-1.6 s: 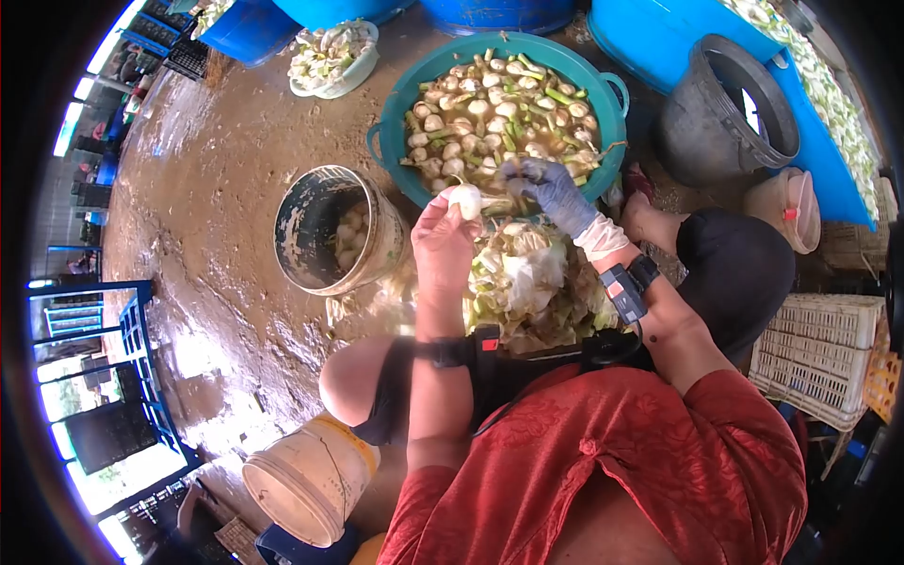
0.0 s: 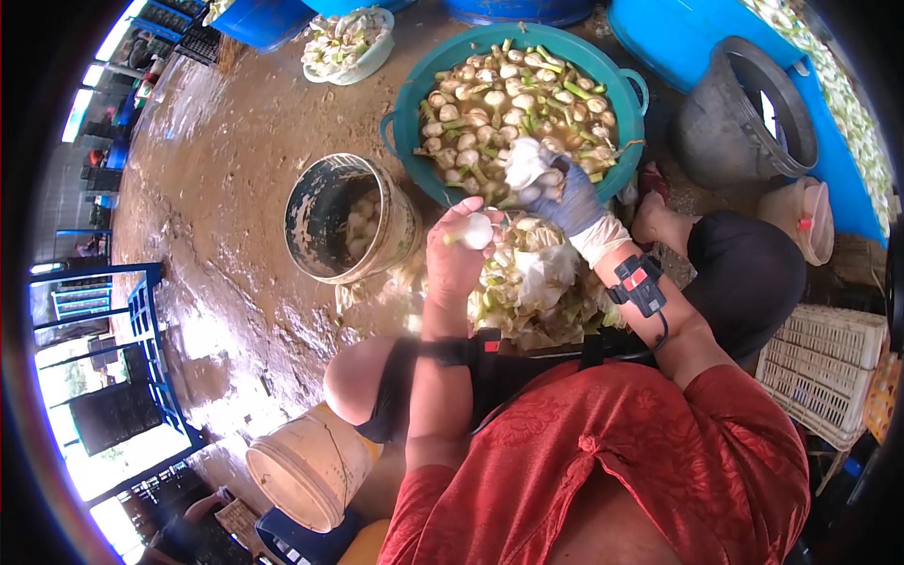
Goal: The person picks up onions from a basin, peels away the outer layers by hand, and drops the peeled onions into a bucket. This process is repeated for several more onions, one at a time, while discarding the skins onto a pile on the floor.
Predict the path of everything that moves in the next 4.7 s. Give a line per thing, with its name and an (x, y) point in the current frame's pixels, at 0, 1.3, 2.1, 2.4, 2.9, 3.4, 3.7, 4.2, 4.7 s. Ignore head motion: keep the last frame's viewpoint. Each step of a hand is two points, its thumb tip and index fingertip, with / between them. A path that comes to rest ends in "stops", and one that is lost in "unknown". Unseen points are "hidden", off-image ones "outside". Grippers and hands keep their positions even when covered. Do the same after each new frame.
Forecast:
white onion with green stalk: hidden (474, 196) (473, 205) (473, 208) (470, 212) (477, 216) (468, 216) (427, 210) hidden
small paring knife: hidden hidden (500, 191) (477, 188) hidden hidden hidden hidden hidden
left hand: (459, 217)/(477, 204) (470, 201)/(472, 192) (469, 209)/(463, 198) (485, 210)/(465, 199) (463, 209)/(463, 204) (455, 204)/(487, 207) (471, 206)/(469, 205) (399, 213)/(402, 199) (429, 194)/(439, 194)
right hand: (547, 174)/(531, 155) (486, 169)/(472, 183) (490, 190)/(487, 196) (472, 185)/(480, 201) (485, 200)/(480, 194) (488, 210)/(485, 193) (488, 206)/(491, 187) (496, 277)/(488, 254) (535, 183)/(547, 170)

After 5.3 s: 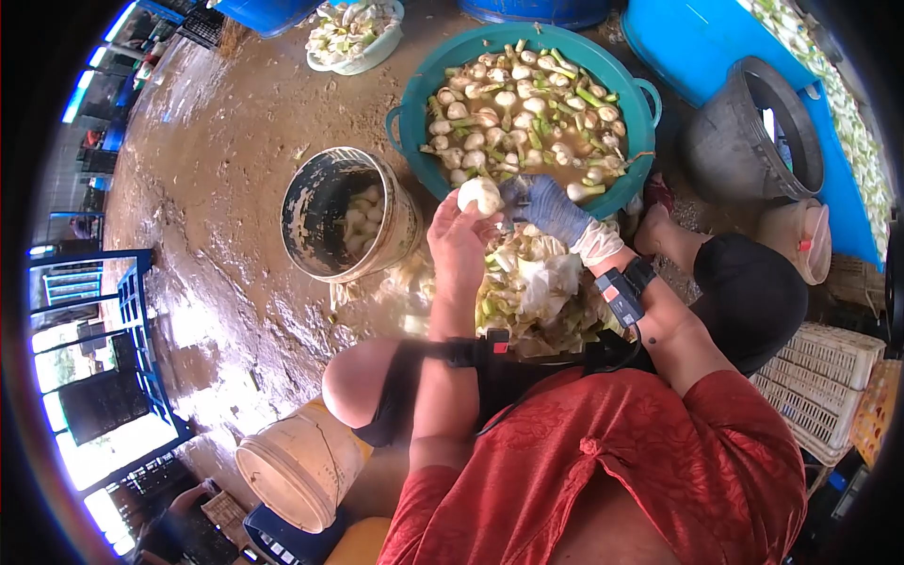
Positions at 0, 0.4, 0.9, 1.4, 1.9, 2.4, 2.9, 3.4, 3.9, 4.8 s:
white onion with green stalk: (479, 196) (476, 200) (485, 207) (486, 208) (480, 206) (463, 210) (476, 220) (465, 218) (474, 217) (491, 231)
left hand: (469, 202)/(471, 187) (485, 215)/(464, 190) (493, 221)/(474, 196) (498, 226)/(476, 200) (488, 217)/(472, 197) (455, 216)/(459, 198) (468, 211)/(485, 213) (442, 208)/(470, 210) (475, 219)/(468, 200) (459, 220)/(487, 207)
right hand: (504, 212)/(500, 198) (498, 202)/(501, 192) (509, 194)/(511, 195) (503, 207)/(509, 204) (502, 201)/(510, 202) (538, 185)/(535, 180) (494, 220)/(504, 212) (500, 209)/(509, 210) (502, 215)/(495, 203) (529, 182)/(522, 178)

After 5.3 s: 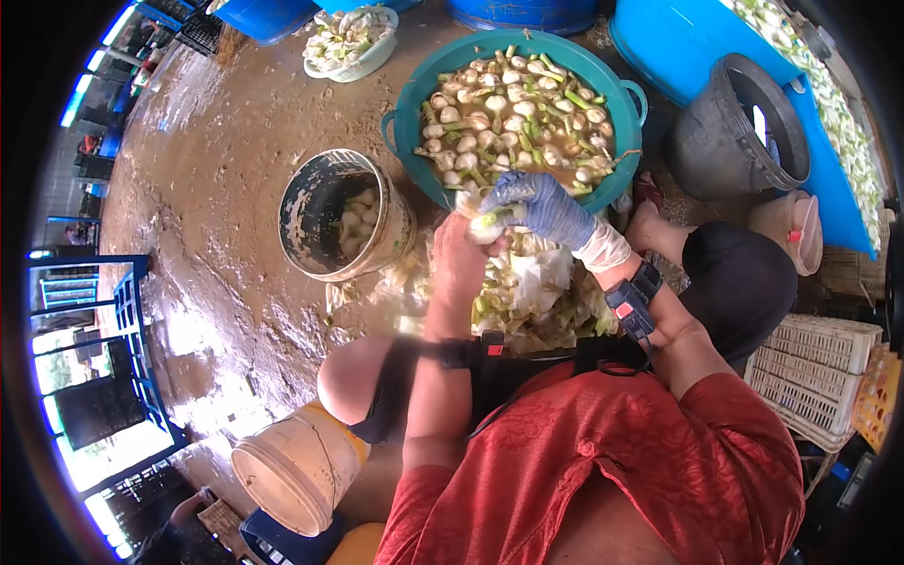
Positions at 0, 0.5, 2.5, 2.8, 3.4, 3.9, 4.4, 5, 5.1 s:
white onion with green stalk: (484, 227) (498, 236) (520, 192) outside hidden hidden hidden hidden hidden
small paring knife: hidden hidden hidden hidden (552, 172) hidden hidden (504, 172) (506, 174)
left hand: (467, 207)/(487, 206) (479, 210)/(497, 208) (485, 205)/(490, 210) (500, 207)/(505, 207) (547, 240)/(541, 227) (509, 205)/(510, 204) (474, 201)/(474, 201) (497, 204)/(473, 186) (493, 205)/(472, 188)
right hand: (498, 225)/(485, 206) (531, 173)/(528, 163) (536, 176)/(534, 168) (713, 2)/outside (540, 159)/(531, 145) (526, 152)/(527, 149) (502, 189)/(510, 178) (497, 175)/(499, 196) (499, 184)/(506, 183)

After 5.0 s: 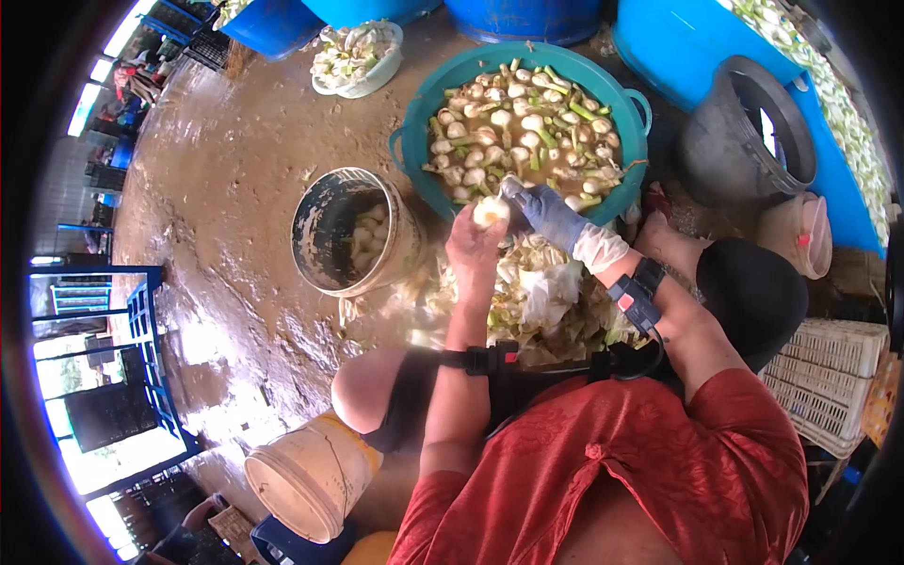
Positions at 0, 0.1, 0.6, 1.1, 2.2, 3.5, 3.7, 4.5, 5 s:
white onion with green stalk: (490, 213) (484, 214) (505, 227) (499, 221) (499, 235) (484, 264) (458, 254) hidden hidden
white onion with green stalk: hidden hidden hidden hidden hidden hidden hidden (518, 188) (482, 212)
small paring knife: (508, 189) (510, 191) (519, 203) (528, 215) (527, 221) hidden hidden hidden hidden
left hand: (502, 222)/(478, 204) (498, 223)/(477, 206) (510, 231)/(498, 211) (503, 227)/(491, 204) (487, 220)/(501, 210) (478, 262)/(494, 234) (435, 245)/(454, 229) (455, 213)/(461, 210) (470, 219)/(473, 201)
right hand: (501, 193)/(504, 214) (503, 203)/(510, 200) (526, 209)/(529, 206) (522, 216)/(523, 204) (519, 239)/(515, 221) (531, 226)/(523, 197) (572, 166)/(540, 157) (508, 209)/(509, 186) (482, 233)/(471, 181)

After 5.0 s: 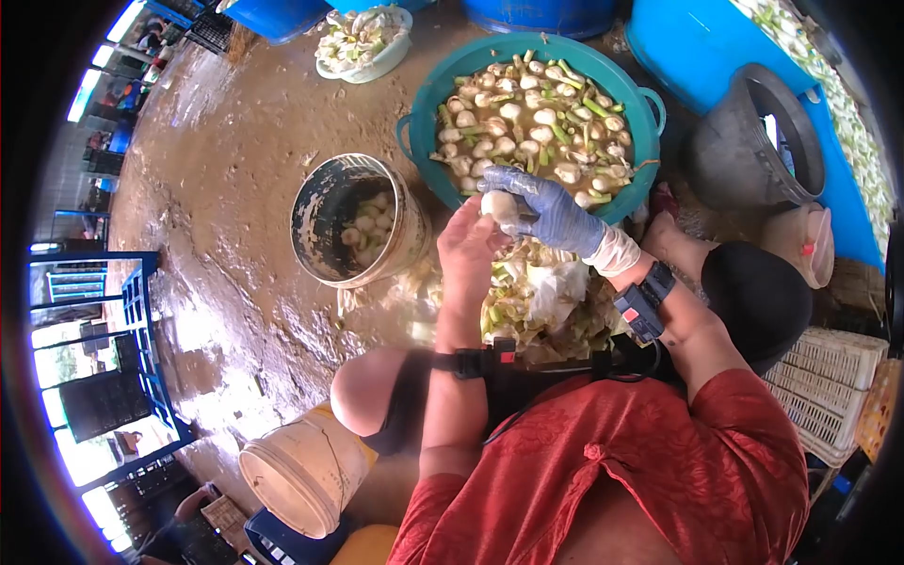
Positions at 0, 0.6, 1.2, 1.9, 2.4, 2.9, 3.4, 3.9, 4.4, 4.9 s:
white onion with green stalk: (499, 206) (495, 215) (501, 225) (506, 228) (507, 234) (509, 243) hidden hidden hidden hidden
white onion with green stalk: hidden hidden hidden hidden hidden hidden hidden (486, 201) (467, 209) (481, 216)
small paring knife: hidden hidden hidden hidden (529, 222) hidden hidden hidden (499, 213) (510, 200)
left hand: (486, 213)/(488, 194) (497, 224)/(486, 202) (507, 234)/(501, 213) (491, 229)/(495, 210) (515, 244)/(505, 220) (506, 236)/(509, 228) (393, 227)/(428, 210) (446, 209)/(448, 204) (465, 215)/(461, 195) (487, 223)/(473, 204)
right hand: (498, 229)/(489, 174) (516, 208)/(510, 200) (522, 219)/(524, 215) (543, 196)/(532, 189) (524, 234)/(519, 223) (527, 219)/(523, 216) (510, 240)/(512, 232) (486, 213)/(479, 193) (489, 215)/(480, 180) (498, 201)/(499, 196)

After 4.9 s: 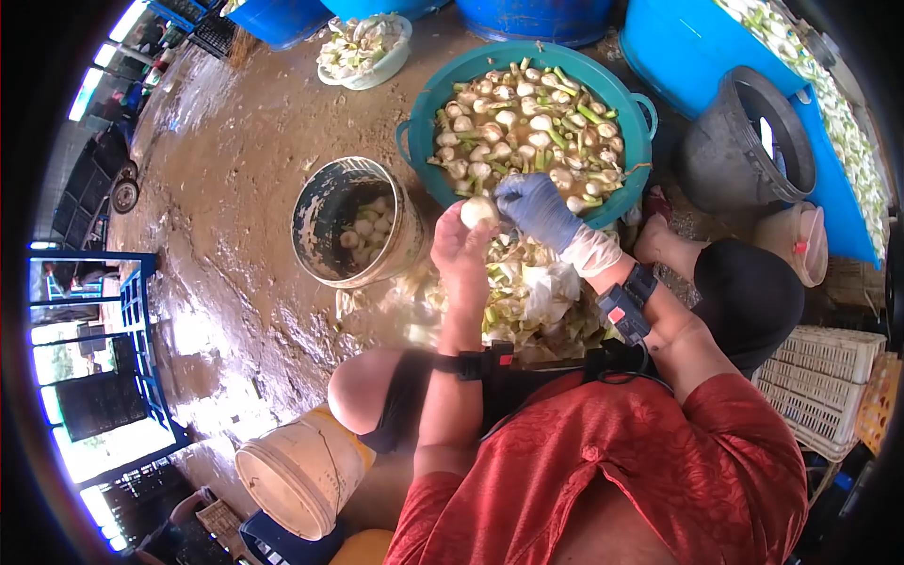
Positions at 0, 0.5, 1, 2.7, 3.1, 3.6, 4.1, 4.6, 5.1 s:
white onion with green stalk: (477, 213) (479, 216) (463, 217) (380, 233) hidden hidden hidden hidden hidden
white onion with green stalk: hidden hidden hidden hidden hidden (485, 218) (483, 221) (492, 231) (501, 230)
small paring knife: (506, 199) (502, 207) (502, 214) hidden hidden hidden (515, 220) (524, 219) hidden
left hand: (483, 220)/(470, 202) (487, 226)/(473, 209) (447, 222)/(454, 208) (370, 236)/(400, 209) (430, 208)/(442, 201) (496, 223)/(476, 204) (488, 223)/(482, 204) (491, 232)/(495, 216) (503, 232)/(499, 217)
right hand: (494, 200)/(494, 196) (501, 208)/(500, 202) (518, 224)/(516, 223) (514, 212)/(501, 199) (518, 213)/(516, 208) (496, 209)/(480, 200) (504, 223)/(502, 210) (520, 224)/(517, 227) (521, 216)/(522, 217)

